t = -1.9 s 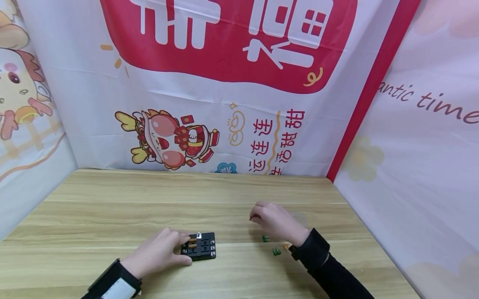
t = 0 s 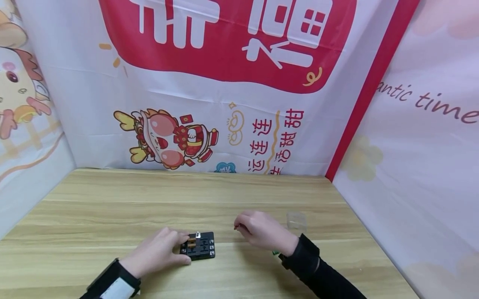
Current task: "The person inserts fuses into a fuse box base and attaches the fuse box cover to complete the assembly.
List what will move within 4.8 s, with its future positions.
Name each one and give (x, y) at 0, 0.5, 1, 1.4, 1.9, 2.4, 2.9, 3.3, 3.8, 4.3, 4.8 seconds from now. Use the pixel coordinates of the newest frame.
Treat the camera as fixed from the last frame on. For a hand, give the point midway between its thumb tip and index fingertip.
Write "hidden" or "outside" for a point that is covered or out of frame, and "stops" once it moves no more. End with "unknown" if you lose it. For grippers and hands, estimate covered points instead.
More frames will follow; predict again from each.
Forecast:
red blade fuse: (237, 227) (227, 232) (215, 237) (206, 241) (196, 246) (192, 248) hidden hidden hidden hidden hidden
right hand: (232, 228) (223, 233) (211, 238) (203, 243) (194, 247) (189, 248) (188, 251) stops

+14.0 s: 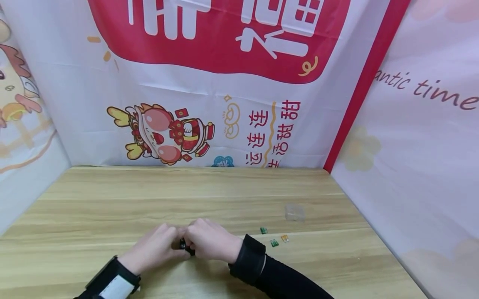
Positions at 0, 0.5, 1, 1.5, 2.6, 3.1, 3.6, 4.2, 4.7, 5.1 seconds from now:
right hand: (193, 243) (192, 243) (190, 244) (196, 239) (207, 232) (230, 223) (254, 223) (258, 231) stops

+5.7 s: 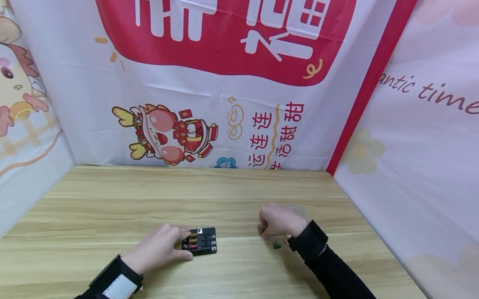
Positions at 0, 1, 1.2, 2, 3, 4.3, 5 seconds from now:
right hand: (262, 233) (263, 231) (264, 231) (264, 228) (259, 224) (239, 225) (233, 230)

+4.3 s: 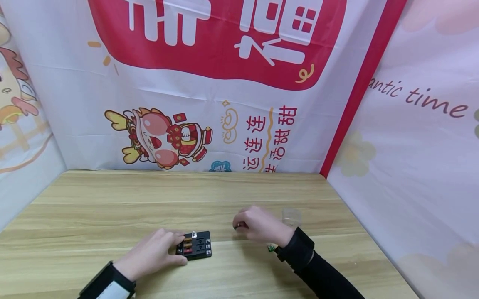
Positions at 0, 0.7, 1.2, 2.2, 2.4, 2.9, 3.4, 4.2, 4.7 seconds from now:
green blade fuse: (237, 227) (230, 232) (226, 230) (204, 231) (199, 233) hidden hidden hidden hidden
right hand: (233, 228) (227, 233) (222, 232) (201, 231) (197, 233) stops

